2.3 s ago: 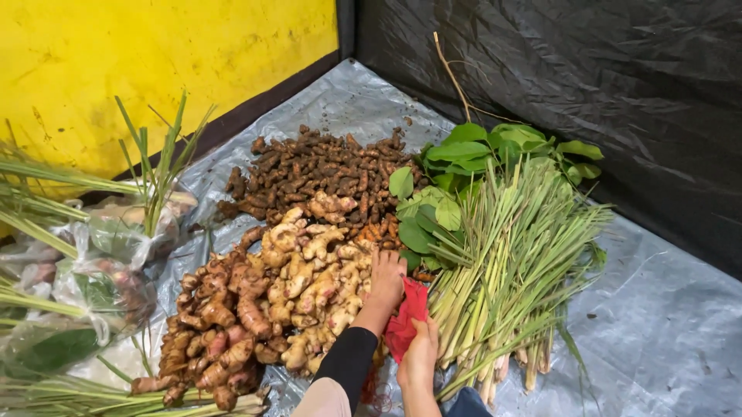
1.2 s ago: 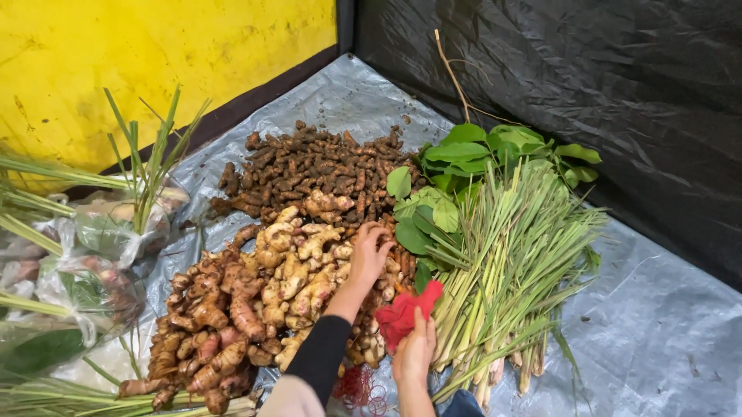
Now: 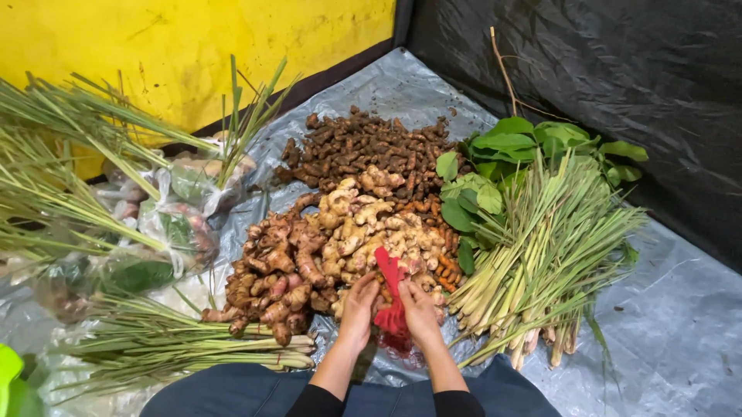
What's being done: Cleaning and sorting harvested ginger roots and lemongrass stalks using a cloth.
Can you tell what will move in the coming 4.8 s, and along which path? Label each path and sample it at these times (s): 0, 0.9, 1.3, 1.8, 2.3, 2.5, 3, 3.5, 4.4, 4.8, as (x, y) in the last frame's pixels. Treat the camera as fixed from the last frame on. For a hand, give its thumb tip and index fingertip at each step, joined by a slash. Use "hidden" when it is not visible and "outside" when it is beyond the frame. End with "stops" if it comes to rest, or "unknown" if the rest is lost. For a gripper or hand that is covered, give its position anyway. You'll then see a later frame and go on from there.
red cloth: (392, 299) (394, 298) (400, 298) (395, 309) (399, 307) (401, 302) (387, 327) (405, 305) (379, 300) (400, 311)
small turmeric root: (379, 279) (388, 288) (382, 287) (385, 293) (387, 294) (392, 295) (395, 291) (379, 313) (361, 292) hidden
left hand: (377, 285)/(377, 273) (386, 301)/(384, 284) (377, 296)/(374, 281) (388, 306)/(387, 288) (389, 303)/(387, 286) (391, 306)/(388, 288) (382, 299)/(383, 291) (368, 292)/(387, 314) (379, 297)/(371, 276) (380, 299)/(378, 301)
right hand: (401, 287)/(392, 284) (393, 288)/(391, 281) (411, 300)/(405, 274) (396, 286)/(394, 283) (393, 293)/(398, 277) (409, 282)/(410, 278) (385, 295)/(383, 303) (413, 286)/(408, 278) (392, 302)/(389, 297) (429, 280)/(423, 276)

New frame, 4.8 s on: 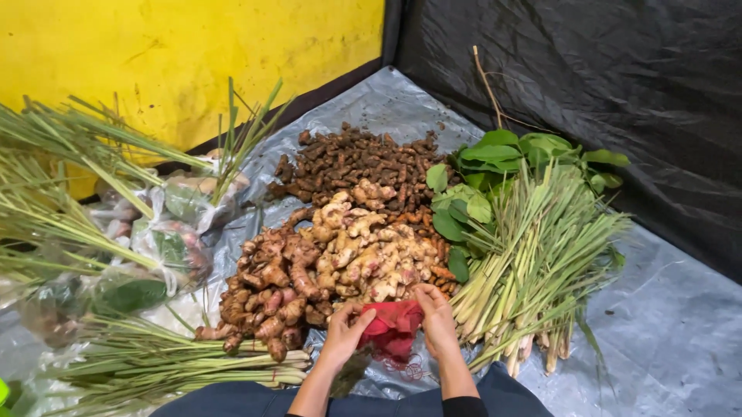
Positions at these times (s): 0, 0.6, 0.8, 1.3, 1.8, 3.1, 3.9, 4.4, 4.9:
red cloth: (392, 324) (418, 308) (423, 308) (436, 301) (436, 294) (384, 312) (379, 312) (382, 314) (392, 315)
small turmeric root: hidden hidden hidden hidden (438, 245) (374, 312) (364, 309) (364, 311) (375, 302)
left hand: (372, 313)/(370, 315) (395, 288)/(395, 282) (426, 257)/(427, 253) (437, 243)/(437, 236) (431, 251)/(432, 237) (378, 319)/(379, 306) (365, 313)/(364, 298) (359, 307)/(368, 305) (373, 319)/(371, 299)
right hand: (420, 292)/(414, 288) (446, 285)/(432, 283) (450, 293)/(436, 288) (465, 297)/(448, 289) (463, 295)/(455, 281) (385, 307)/(385, 290) (373, 314)/(375, 303) (383, 310)/(381, 296) (388, 304)/(396, 294)

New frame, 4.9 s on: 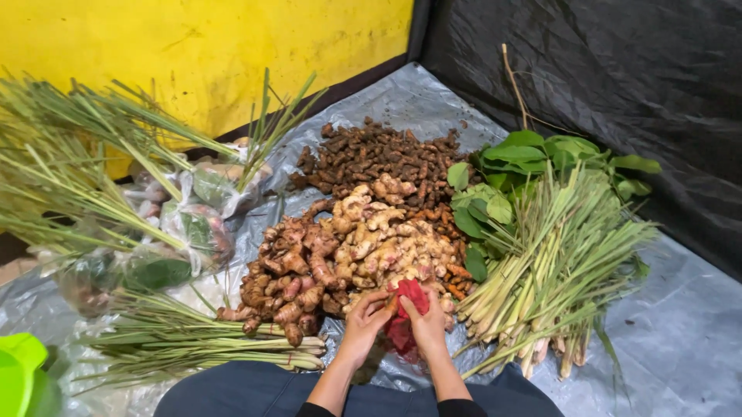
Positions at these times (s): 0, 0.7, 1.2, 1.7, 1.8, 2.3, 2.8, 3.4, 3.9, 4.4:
red cloth: (407, 312) (402, 315) (428, 315) (412, 308) (412, 307) (432, 291) (441, 282) (437, 272) (414, 281) (407, 302)
small turmeric root: (391, 298) (393, 299) (388, 328) (386, 317) (387, 322) hidden hidden hidden hidden hidden
small turmeric root: hidden hidden hidden hidden hidden hidden hidden (432, 216) (404, 284) (386, 289)
left hand: (388, 314)/(387, 295) (398, 319)/(379, 283) (399, 332)/(405, 323) (393, 319)/(397, 309) (383, 310)/(390, 302) (425, 231)/(425, 219) (426, 219)/(425, 216) (428, 213)/(431, 208) (409, 292)/(406, 283) (380, 293)/(378, 294)
right hand: (404, 301)/(411, 291) (399, 303)/(404, 289) (459, 287)/(465, 283) (443, 281)/(418, 284) (426, 285)/(415, 284) (449, 280)/(451, 273) (450, 270)/(452, 263) (466, 267)/(449, 254) (409, 285)/(411, 275) (421, 288)/(412, 271)

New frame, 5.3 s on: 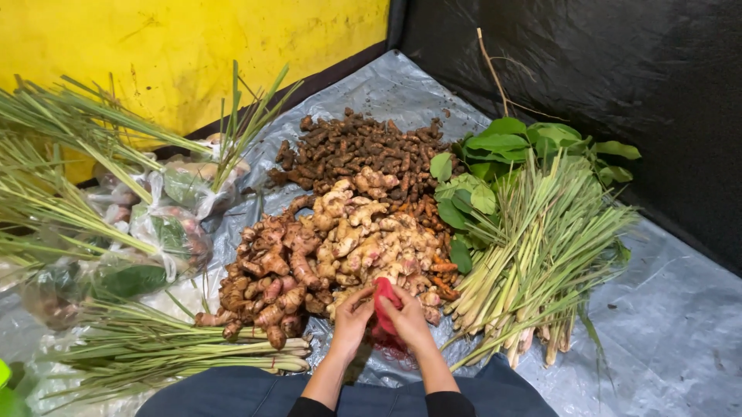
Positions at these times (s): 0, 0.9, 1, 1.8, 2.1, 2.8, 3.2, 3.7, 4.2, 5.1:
red cloth: (386, 306) (423, 301) (423, 296) (431, 286) (428, 282) (427, 272) (431, 274) (416, 299) (404, 300) (384, 329)
long turmeric root: hidden hidden hidden hidden hidden (439, 206) (419, 267) (401, 288) (395, 300) (369, 315)
left hand: (375, 303)/(373, 288) (385, 309)/(383, 293) (384, 308)/(383, 293) (415, 216)/(415, 199) (416, 212)/(413, 199) (438, 208)/(434, 205) (419, 275)/(422, 268) (390, 293)/(396, 291) (394, 305)/(397, 305) (370, 312)/(366, 310)
right hand: (382, 302)/(382, 286) (439, 283)/(440, 279) (437, 278)/(434, 280) (446, 269)/(435, 265) (442, 270)/(434, 263) (456, 262)/(443, 252) (430, 264)/(436, 254) (454, 272)/(432, 274) (409, 281)/(405, 284) (379, 328)/(378, 323)

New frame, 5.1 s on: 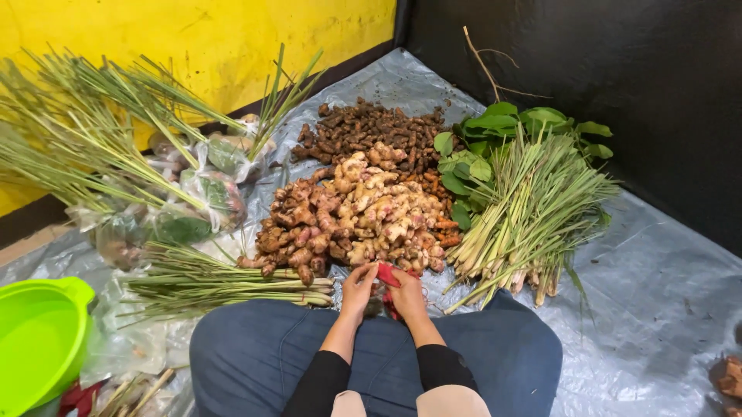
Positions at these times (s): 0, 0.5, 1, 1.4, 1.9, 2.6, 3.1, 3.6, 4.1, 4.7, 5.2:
red cloth: (388, 281) (400, 281) (401, 284) (414, 289) (413, 290) (412, 282) (455, 248) (462, 263) (433, 260) (410, 263) (394, 276)
long turmeric root: (376, 270) (384, 278) (383, 287) (392, 280) (399, 279) (403, 271) hidden hidden hidden hidden hidden
left hand: (377, 266)/(373, 267) (380, 275)/(379, 274) (391, 286)/(386, 283) (396, 286)/(386, 282) (396, 280)/(392, 278) (394, 271)/(394, 276) (406, 261)/(406, 261) (446, 235)/(442, 233) (437, 249)/(431, 243) (393, 255)/(386, 248) (398, 271)/(403, 258)
right hand: (384, 281)/(384, 276) (402, 267)/(401, 264) (397, 276)/(399, 271) (434, 270)/(431, 264) (429, 267)/(420, 272) (412, 266)/(409, 268) (471, 232)/(470, 234) (466, 246)/(464, 247) (452, 245)/(443, 246) (446, 248)/(445, 239) (415, 252)/(409, 226)

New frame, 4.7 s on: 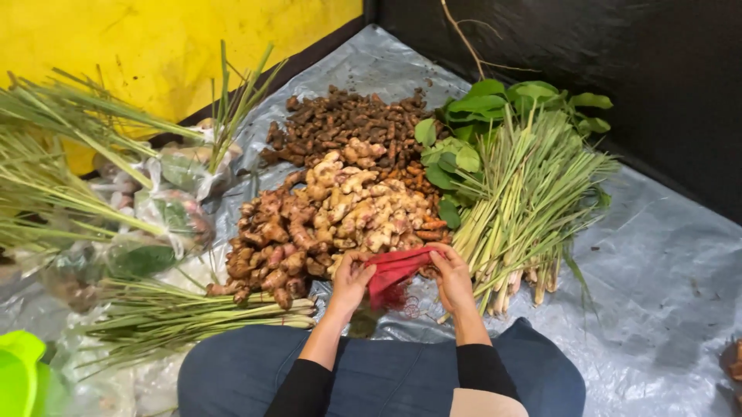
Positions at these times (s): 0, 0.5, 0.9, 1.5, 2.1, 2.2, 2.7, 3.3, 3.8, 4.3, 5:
red cloth: (394, 272) (376, 293) (375, 281) (361, 266) (382, 277) (371, 285) (385, 280) (373, 281) (369, 279) (425, 265) (472, 258)
lemongrass stalk: (487, 283) hidden hidden hidden hidden hidden hidden hidden hidden hidden (491, 261)
left hand: (375, 266)/(367, 258) (380, 286)/(385, 270) (356, 265)/(371, 264) (346, 257)/(372, 254) (382, 285)/(373, 271) (385, 288)/(375, 271) (368, 271)/(365, 260) (387, 291)/(378, 263) (370, 277)/(366, 273) (397, 290)/(402, 301) (442, 298)/(438, 303)
right hand: (433, 252)/(432, 242) (396, 265)/(388, 235) (396, 264)/(397, 255) (366, 289)/(377, 266) (423, 247)/(431, 238) (409, 251)/(410, 238) (415, 264)/(398, 255) (379, 268)/(375, 252) (372, 276)/(366, 262) (423, 257)/(424, 250) (469, 250)/(481, 236)

